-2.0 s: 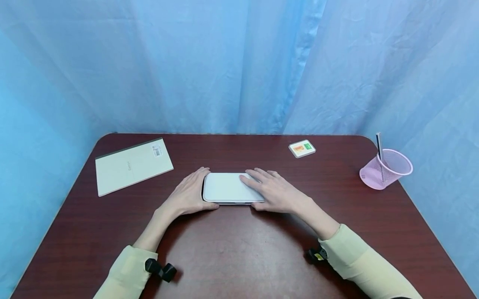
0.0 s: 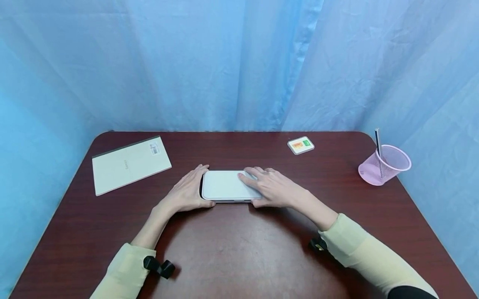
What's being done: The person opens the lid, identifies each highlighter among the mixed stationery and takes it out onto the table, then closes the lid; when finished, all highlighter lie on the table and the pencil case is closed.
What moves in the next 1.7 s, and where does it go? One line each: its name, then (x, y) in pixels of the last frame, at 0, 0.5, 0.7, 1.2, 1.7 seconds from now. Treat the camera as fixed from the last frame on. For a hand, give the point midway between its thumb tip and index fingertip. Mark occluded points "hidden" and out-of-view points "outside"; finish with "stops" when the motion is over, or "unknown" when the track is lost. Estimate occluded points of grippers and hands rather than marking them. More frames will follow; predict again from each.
white pencil case lid: (235, 184) (234, 184) (235, 183) (236, 177) (237, 171)
right hand: (249, 187) (249, 185) (250, 185) (250, 180) (250, 171)

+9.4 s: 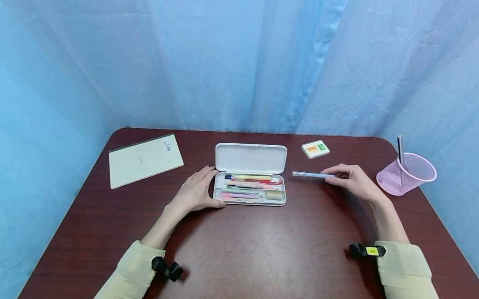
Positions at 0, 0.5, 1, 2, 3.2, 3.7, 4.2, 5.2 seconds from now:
right hand: (326, 177) (327, 178) (327, 179) (327, 181) (327, 181) (327, 181) (327, 181) (316, 170)

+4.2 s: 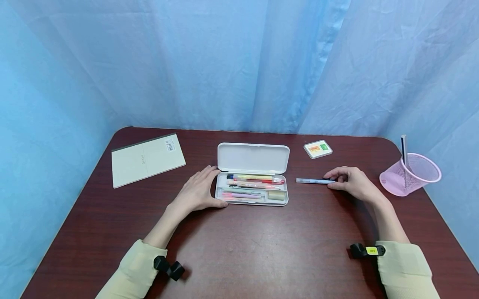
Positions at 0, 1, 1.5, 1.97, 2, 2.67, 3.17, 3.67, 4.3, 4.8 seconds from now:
pink highlighter: (257, 185) (257, 185) (257, 185) (257, 185) (257, 185) (257, 186) (257, 186) (257, 185) (259, 183) (286, 177)
right hand: (329, 181) (318, 170) (281, 175) (267, 186) (267, 186) (267, 188) (267, 187) (267, 187) (270, 183) (293, 178)

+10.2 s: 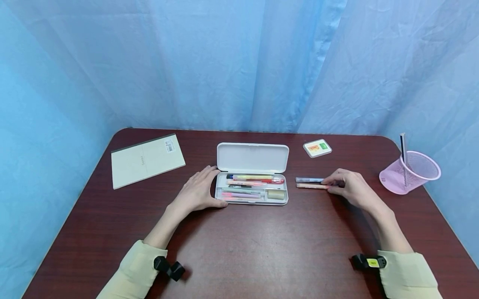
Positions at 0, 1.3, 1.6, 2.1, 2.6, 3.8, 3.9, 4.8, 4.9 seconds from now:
yellow highlighter: (254, 177) (254, 177) (254, 177) (253, 177) (254, 178) (263, 179) (270, 181) (322, 188) (322, 189)
right hand: (327, 186) (266, 178) (263, 181) (264, 181) (266, 181) (276, 180) (284, 180) (336, 189) (336, 189)

